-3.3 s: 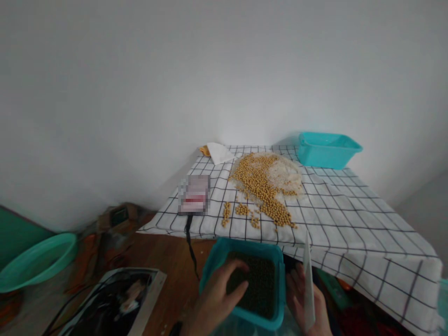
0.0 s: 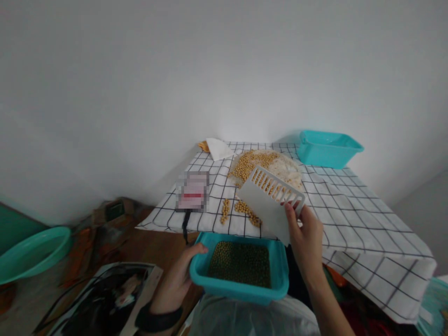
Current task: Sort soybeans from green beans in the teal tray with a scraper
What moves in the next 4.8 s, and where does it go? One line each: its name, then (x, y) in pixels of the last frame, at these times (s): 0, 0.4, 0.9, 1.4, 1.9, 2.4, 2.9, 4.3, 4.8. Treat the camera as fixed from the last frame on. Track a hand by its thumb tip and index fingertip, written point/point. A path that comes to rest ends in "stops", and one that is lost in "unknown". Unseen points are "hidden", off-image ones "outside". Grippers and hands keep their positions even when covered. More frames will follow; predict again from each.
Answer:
teal tray of green beans: hidden (238, 265) (238, 263) (238, 262) (238, 261) (238, 260) (237, 261) (237, 260) (263, 273)
white slotted plastic scraper: (271, 203) (260, 196) (251, 198) (247, 201) (246, 203) (245, 205) (247, 208) (270, 198) (355, 223)
right hand: (287, 204)/(284, 215) (275, 197)/(273, 204) (269, 197)/(266, 203) (266, 198)/(264, 205) (266, 200)/(261, 205) (265, 201)/(261, 206) (267, 201)/(266, 210) (295, 200)/(290, 204) (384, 227)/(379, 231)

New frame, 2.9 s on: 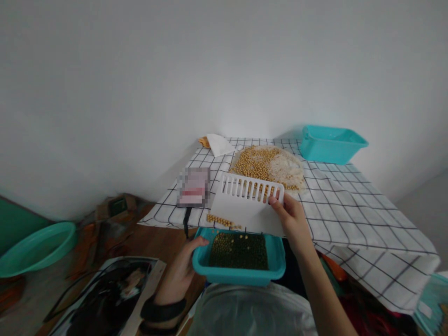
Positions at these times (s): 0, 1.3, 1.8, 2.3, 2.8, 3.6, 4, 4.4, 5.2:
teal tray of green beans: (239, 256) (238, 255) (265, 268) (269, 270) (271, 270) (272, 271) (273, 271) (270, 269) (269, 269)
white slotted plastic scraper: (249, 203) (272, 194) (357, 219) (348, 225) (338, 231) (338, 221) (327, 227) (348, 222) (341, 219)
left hand: (209, 240)/(211, 239) (210, 240)/(212, 237) (232, 246)/(234, 243) (235, 248)/(239, 246) stops
right hand: (269, 197)/(267, 206) (298, 196)/(293, 200) (388, 223)/(382, 227) unknown

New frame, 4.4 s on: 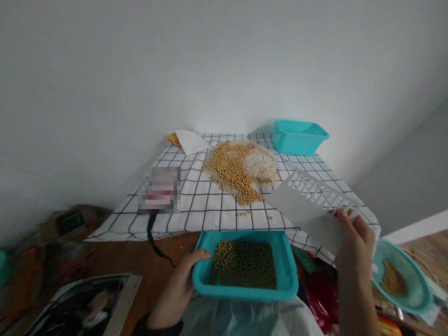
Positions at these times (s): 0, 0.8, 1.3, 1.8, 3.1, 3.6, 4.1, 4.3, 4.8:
white slotted plastic scraper: (313, 209) (307, 207) (303, 208) (301, 204) (283, 202) (271, 203) (297, 204) (296, 202) (293, 200)
right hand: (338, 209)/(335, 214) (332, 209)/(327, 214) (329, 208)/(325, 213) (325, 204)/(319, 208) (308, 200)/(303, 208) (297, 200)/(292, 207) (323, 202)/(319, 207) (321, 201)/(317, 207) (318, 199)/(313, 205)

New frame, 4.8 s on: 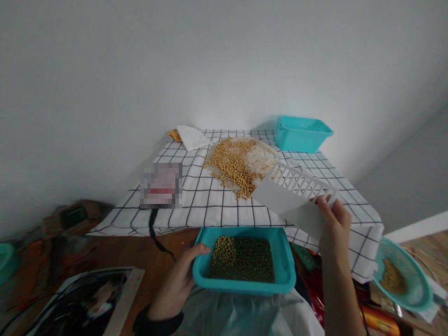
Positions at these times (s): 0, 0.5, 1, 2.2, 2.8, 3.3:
teal tray of green beans: (244, 260) (242, 260) (243, 261) (234, 259) (239, 260) (239, 260)
white slotted plastic scraper: (294, 197) (284, 193) (276, 191) (255, 199) (300, 192) (290, 193)
left hand: (210, 245)/(212, 242) (208, 246)/(210, 241) (208, 248)/(211, 243) (201, 245)/(204, 240) (204, 244)/(203, 247) (205, 246)/(207, 245)
right hand: (320, 196)/(314, 203) (308, 193)/(302, 199) (299, 189)/(292, 195) (278, 190)/(277, 198) (324, 193)/(318, 197) (315, 191)/(310, 197)

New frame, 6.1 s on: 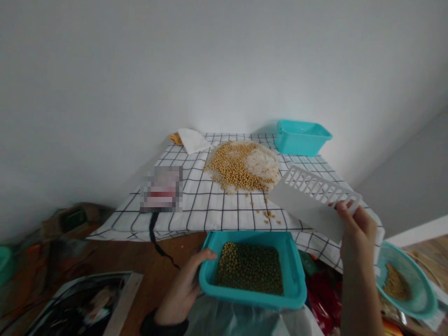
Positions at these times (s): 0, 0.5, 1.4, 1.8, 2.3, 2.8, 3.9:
teal tray of green beans: (252, 269) (253, 269) (248, 267) (244, 265) (245, 265) (242, 266) (241, 266)
white slotted plastic scraper: (314, 201) (301, 205) (296, 198) (287, 194) (274, 192) (280, 205) (272, 173)
left hand: (216, 251)/(221, 250) (217, 251)/(222, 247) (211, 252)/(216, 246) (209, 250)/(214, 245) (209, 251)/(214, 246) (208, 251)/(210, 251) (206, 252)/(210, 247)
right hand: (338, 204)/(334, 206) (325, 208)/(322, 211) (320, 199)/(315, 203) (309, 194)/(304, 199) (296, 190)/(291, 194) (305, 200)/(303, 206) (293, 174)/(290, 178)

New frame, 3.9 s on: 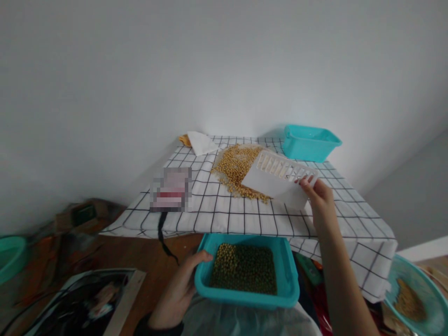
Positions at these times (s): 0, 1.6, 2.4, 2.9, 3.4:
white slotted plastic scraper: (280, 177) (307, 210) (272, 213) (297, 170) (282, 183)
right hand: (302, 179)/(298, 183) (331, 214)/(325, 215) (296, 214)/(293, 220) (315, 179)/(310, 180) (302, 186)/(298, 188)

